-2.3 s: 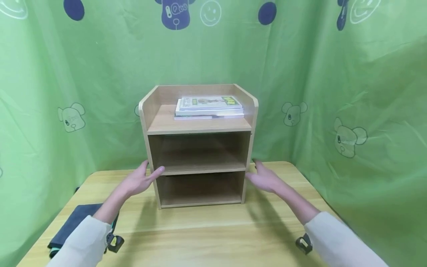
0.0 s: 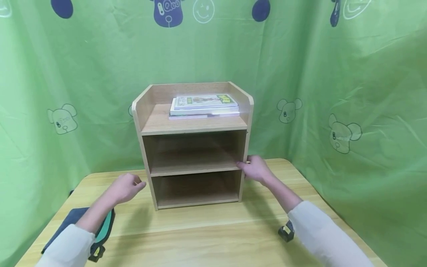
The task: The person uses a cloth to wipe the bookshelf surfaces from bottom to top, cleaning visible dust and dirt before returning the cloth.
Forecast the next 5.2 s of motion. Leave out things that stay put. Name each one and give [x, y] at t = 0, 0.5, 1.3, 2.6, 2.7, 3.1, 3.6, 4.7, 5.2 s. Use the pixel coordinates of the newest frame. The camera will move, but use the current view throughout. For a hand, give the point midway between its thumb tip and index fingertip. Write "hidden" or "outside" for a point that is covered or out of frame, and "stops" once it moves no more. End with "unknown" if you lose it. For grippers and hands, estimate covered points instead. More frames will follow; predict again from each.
dark blue and green cloth: [75, 220] [75, 220] [93, 231] hidden hidden [145, 215] [182, 205] [222, 201] [220, 200]
left hand: [155, 184] [134, 190] [116, 215] unknown

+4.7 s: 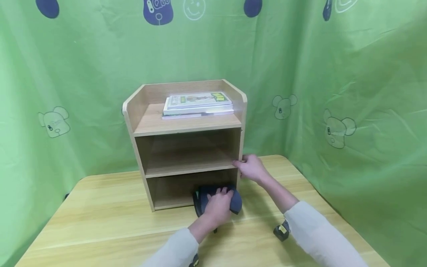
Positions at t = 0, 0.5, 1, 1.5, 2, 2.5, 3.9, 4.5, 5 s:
dark blue and green cloth: [215, 201] [214, 200] [197, 200] [173, 200] [177, 199] [203, 198] [194, 200] [173, 201] [178, 201]
left hand: [239, 198] [241, 201] [221, 199] [194, 200] [200, 199] [227, 198] [214, 200] [192, 203] [202, 203]

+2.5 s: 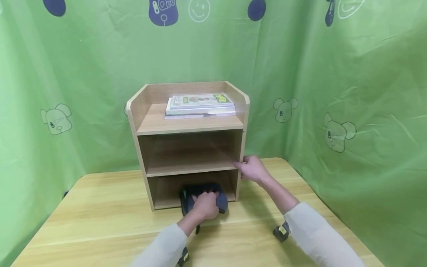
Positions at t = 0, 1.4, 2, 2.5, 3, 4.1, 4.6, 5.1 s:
dark blue and green cloth: [203, 199] [194, 200] [173, 201] [178, 201] [204, 199] [233, 190] [232, 189] [224, 202]
left hand: [227, 199] [214, 201] [192, 203] [202, 203] [227, 200] [245, 182] [245, 186] [244, 201]

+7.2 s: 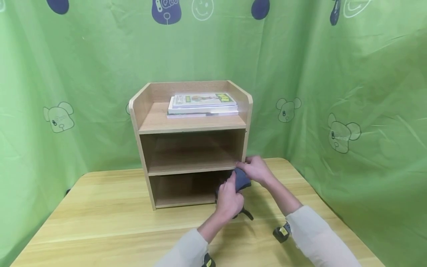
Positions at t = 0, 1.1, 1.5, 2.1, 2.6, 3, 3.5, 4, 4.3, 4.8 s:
dark blue and green cloth: [234, 189] [216, 202] [199, 204] [195, 206] stops
left hand: [246, 182] [241, 205] [224, 206] [219, 207] [181, 164] [155, 155] [163, 171] stops
right hand: [249, 166] [248, 165] [248, 165] [247, 164] [247, 164] [247, 164] [247, 164] [250, 170] [245, 184] [211, 194]

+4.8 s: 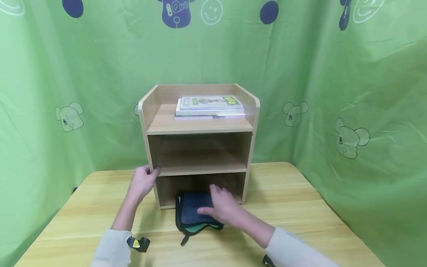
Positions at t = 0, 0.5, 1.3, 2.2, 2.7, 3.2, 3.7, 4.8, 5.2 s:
dark blue and green cloth: [197, 211] [196, 209] [184, 206] [164, 192] [162, 190] [171, 204] [163, 192] [171, 204] [166, 203]
right hand: [216, 196] [207, 211] [192, 207] [178, 190] [175, 193] [180, 210] [179, 193] [179, 211] [178, 200]

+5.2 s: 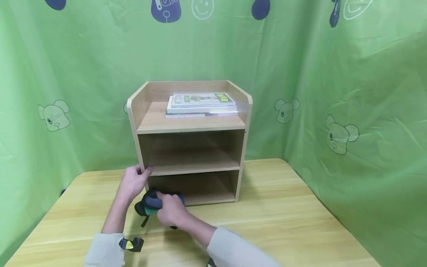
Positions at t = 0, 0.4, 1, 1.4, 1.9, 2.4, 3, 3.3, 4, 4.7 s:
dark blue and green cloth: [158, 203] [155, 191] [161, 191] [165, 202] [168, 211] [169, 210] [169, 210] [169, 210] [175, 191] [205, 162]
left hand: [162, 172] [162, 170] [163, 170] [162, 172] [162, 172] [166, 170] [164, 179] [163, 181] [163, 183] [162, 185]
right hand: [171, 200] [169, 188] [168, 193] [171, 205] [172, 216] [176, 213] [175, 214] [175, 214] [185, 192] [212, 162]

